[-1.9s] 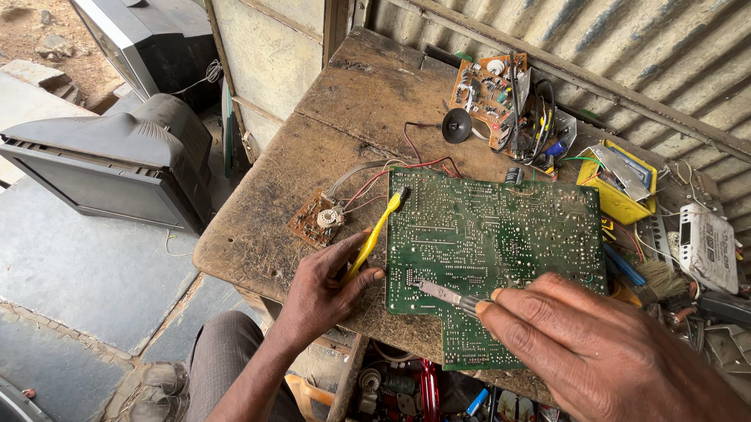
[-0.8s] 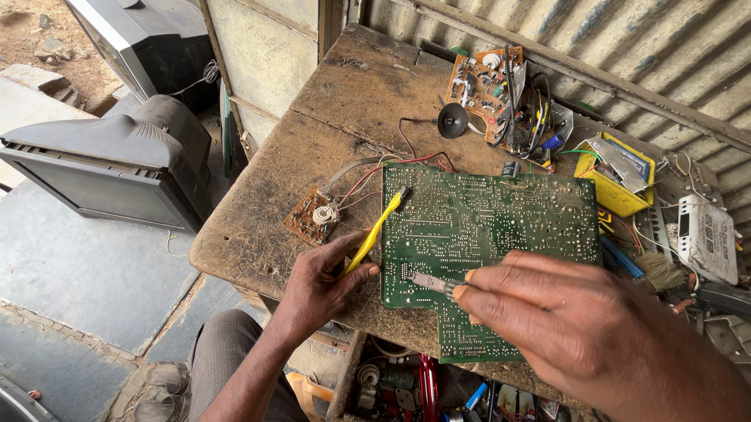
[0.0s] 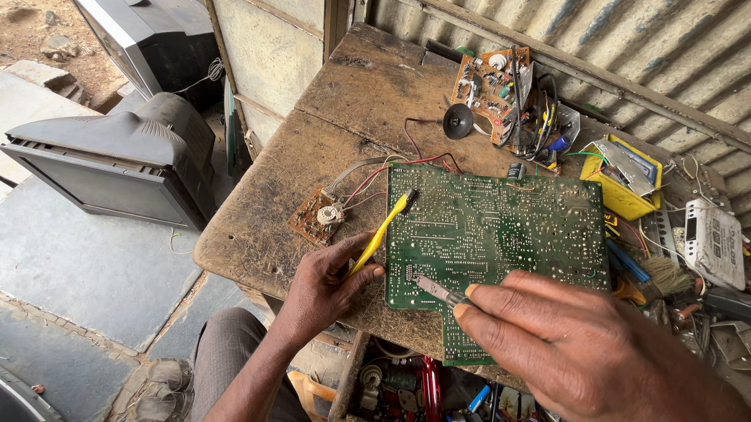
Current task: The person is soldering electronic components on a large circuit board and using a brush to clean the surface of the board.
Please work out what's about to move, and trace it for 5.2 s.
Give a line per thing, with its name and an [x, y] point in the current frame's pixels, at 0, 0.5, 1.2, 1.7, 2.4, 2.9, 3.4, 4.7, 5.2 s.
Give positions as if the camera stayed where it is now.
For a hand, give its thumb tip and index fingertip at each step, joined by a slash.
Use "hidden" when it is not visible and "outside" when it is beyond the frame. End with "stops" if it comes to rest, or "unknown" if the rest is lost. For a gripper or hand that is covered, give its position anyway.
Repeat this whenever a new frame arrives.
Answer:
soldering iron: [458, 301] [455, 284] [517, 278] [569, 273] [631, 275] [656, 290] [612, 301] [583, 291] [565, 285]
yellow toothbrush: [378, 238] [376, 227] [390, 270] [393, 304] [391, 302] [298, 171] [295, 170] [339, 180] [338, 186]
left hand: [377, 274]/[372, 236] [368, 261]/[366, 221] [382, 321]/[384, 275] [375, 348]/[389, 304] [379, 357]/[389, 331] [307, 179]/[290, 147] [302, 186]/[292, 166] [355, 215]/[336, 181] [357, 228]/[336, 183]
right hand: [508, 361]/[472, 307] [493, 322]/[462, 296] [480, 317]/[473, 297] [596, 299]/[605, 277] [675, 298]/[721, 286] [726, 309]/outside [673, 310]/[682, 294] [632, 294]/[635, 275] [614, 286]/[619, 269]

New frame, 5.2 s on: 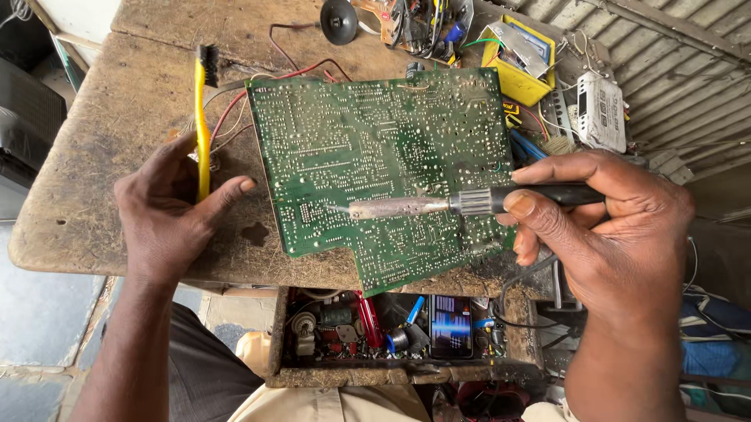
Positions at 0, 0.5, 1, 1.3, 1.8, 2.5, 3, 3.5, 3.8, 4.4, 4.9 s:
soldering iron: [473, 202] [463, 196] [451, 216] [436, 217] [425, 219] [490, 236] [498, 233] [509, 242] [502, 242] [498, 237] [482, 202]
yellow toothbrush: [203, 135] [210, 136] [230, 146] [227, 148] [226, 149] [225, 149] [221, 147] [227, 148] [226, 149] [228, 150] [238, 151]
left hand: [243, 183]/[201, 131] [250, 188]/[209, 132] [265, 202]/[227, 133] [265, 206]/[230, 132] [262, 203]/[231, 134] [262, 201]/[231, 136] [254, 201]/[227, 143] [263, 204]/[225, 143] [264, 203]/[225, 146] [269, 210]/[226, 143] [274, 216]/[238, 144]
right hand: [521, 192]/[524, 173] [508, 188]/[513, 168] [496, 221]/[492, 192] [478, 226]/[473, 198] [467, 229]/[457, 202] [536, 252]/[537, 220] [541, 249]/[549, 215] [550, 247]/[553, 225] [545, 246]/[543, 230] [536, 235]/[532, 223] [513, 192]/[509, 178]

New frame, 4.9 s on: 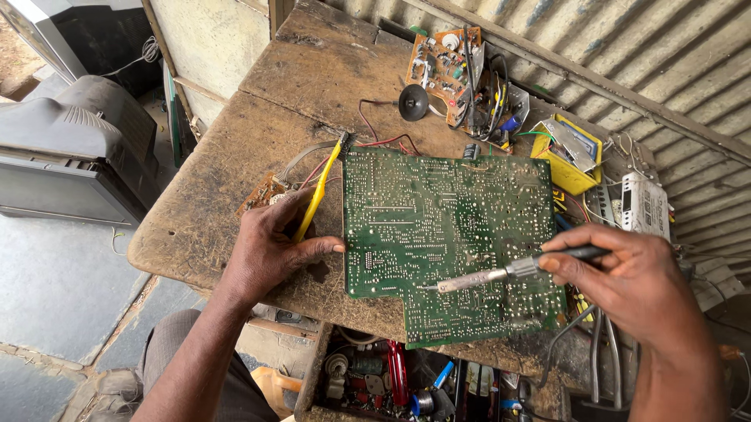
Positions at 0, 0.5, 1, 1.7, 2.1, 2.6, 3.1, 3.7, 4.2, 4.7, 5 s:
soldering iron: [522, 267] [509, 244] [520, 277] [508, 309] [503, 312] [503, 316] [501, 318] [602, 336] [530, 343] [509, 331] [507, 326]
yellow toothbrush: [318, 193] [312, 192] [314, 194] [313, 197] [304, 208] [371, 296] [389, 297] [382, 298] [355, 294] [321, 223] [328, 236]
left hand: [338, 251]/[317, 187] [332, 242]/[317, 191] [331, 244]/[318, 191] [330, 243]/[314, 194] [327, 242]/[295, 188] [366, 331]/[369, 283] [366, 342]/[384, 299] [352, 350]/[372, 319] [343, 331]/[354, 314] [332, 259]/[314, 212] [344, 292]/[321, 223]
right hand: [553, 262]/[549, 249] [532, 232]/[525, 227] [546, 270]/[539, 265] [534, 314]/[530, 307] [528, 320]/[523, 312] [526, 325]/[521, 317] [525, 327]/[520, 319] [639, 370]/[612, 366] [566, 364]/[558, 348] [533, 348]/[532, 331] [531, 343]/[528, 325]

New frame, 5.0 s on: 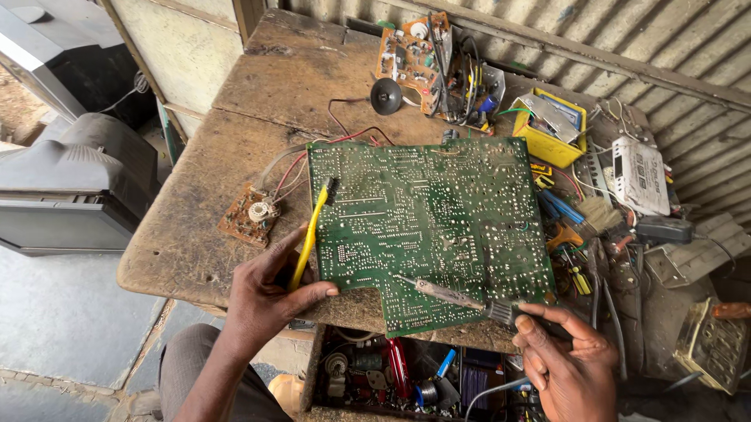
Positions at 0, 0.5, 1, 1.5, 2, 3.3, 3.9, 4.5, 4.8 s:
soldering iron: [501, 311] [497, 297] [497, 295] [492, 291] [495, 286] [489, 254] [490, 264] [490, 274] [603, 281]
yellow toothbrush: [309, 239] [308, 238] [305, 234] [299, 235] [305, 237] [306, 237] [299, 240] [366, 292] [384, 320]
left hand: [329, 292]/[302, 227] [322, 295]/[305, 226] [317, 290]/[304, 225] [315, 288]/[304, 228] [317, 288]/[310, 230] [318, 283]/[309, 227] [316, 282]/[296, 224] [352, 333]/[363, 287] [371, 356]/[390, 322]
right hand: [526, 325]/[523, 307] [520, 306]/[520, 286] [521, 305]/[520, 287] [513, 299]/[511, 282] [518, 293]/[515, 273] [510, 257]/[507, 239] [510, 270]/[508, 255] [514, 281]/[512, 261] [634, 303]/[632, 291]

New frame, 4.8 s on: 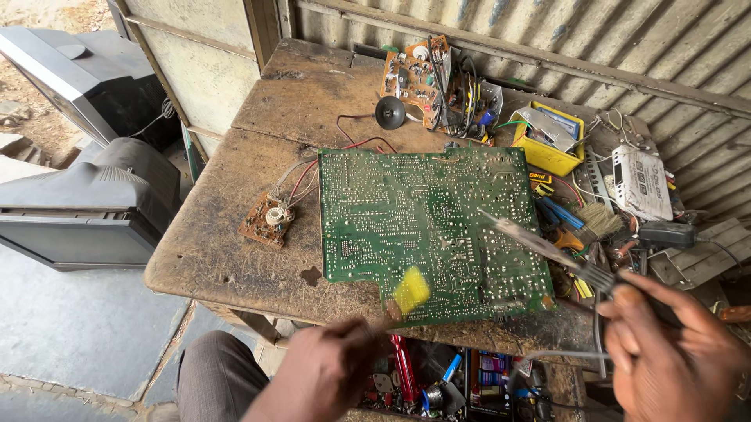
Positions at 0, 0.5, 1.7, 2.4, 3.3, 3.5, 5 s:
soldering iron: [596, 277] [660, 316] [617, 324] [570, 322] [494, 323] [486, 327] [443, 331]
yellow toothbrush: [387, 316] [393, 369] [389, 389] stops
left hand: [375, 353]/[393, 320] [377, 396]/[396, 373] [386, 279]/[386, 290] [390, 287]/[388, 288] [392, 288]/[395, 295] [390, 285]/[396, 292] [388, 285]/[390, 290]
right hand: [626, 297]/[624, 285] [703, 343]/[698, 337] [651, 346]/[652, 335] [606, 375]/[594, 330] [522, 348]/[520, 322] [512, 360]/[511, 332] [443, 378]/[452, 348]

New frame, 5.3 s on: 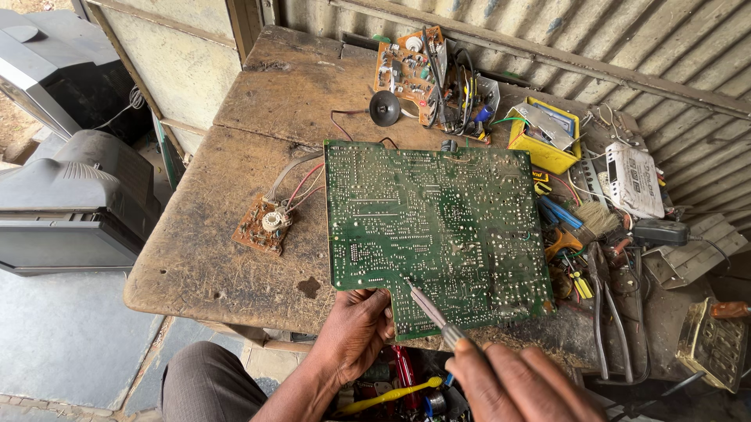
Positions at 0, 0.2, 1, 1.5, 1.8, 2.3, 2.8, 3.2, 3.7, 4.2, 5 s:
soldering iron: [453, 336] [453, 339] [452, 324] [448, 320] [452, 317] [448, 312] [477, 309] [489, 291] [499, 238] [485, 225] [456, 198]
large green circuit board: [435, 233] [436, 233] [435, 233] [434, 233] [435, 234] [424, 228] [428, 228] [427, 231] [431, 230] [430, 229] [414, 229]
left hand: [390, 289]/[391, 292] [389, 291]/[389, 292] [392, 286]/[394, 289] [389, 284]/[393, 286] [391, 285]/[393, 286] [385, 287]/[386, 285] [381, 286]/[382, 283] [382, 283]/[388, 287] [386, 280]/[392, 281] [383, 283]/[393, 289] [373, 287]/[384, 285]
right hand: [455, 383]/[466, 349] [454, 387]/[460, 359] [466, 369]/[465, 340] [458, 363]/[461, 325] [460, 360]/[464, 319] [486, 381]/[466, 323] [487, 330]/[495, 308] [508, 304]/[517, 278] [518, 235]/[518, 219] [502, 216]/[498, 207] [458, 187]/[454, 175]

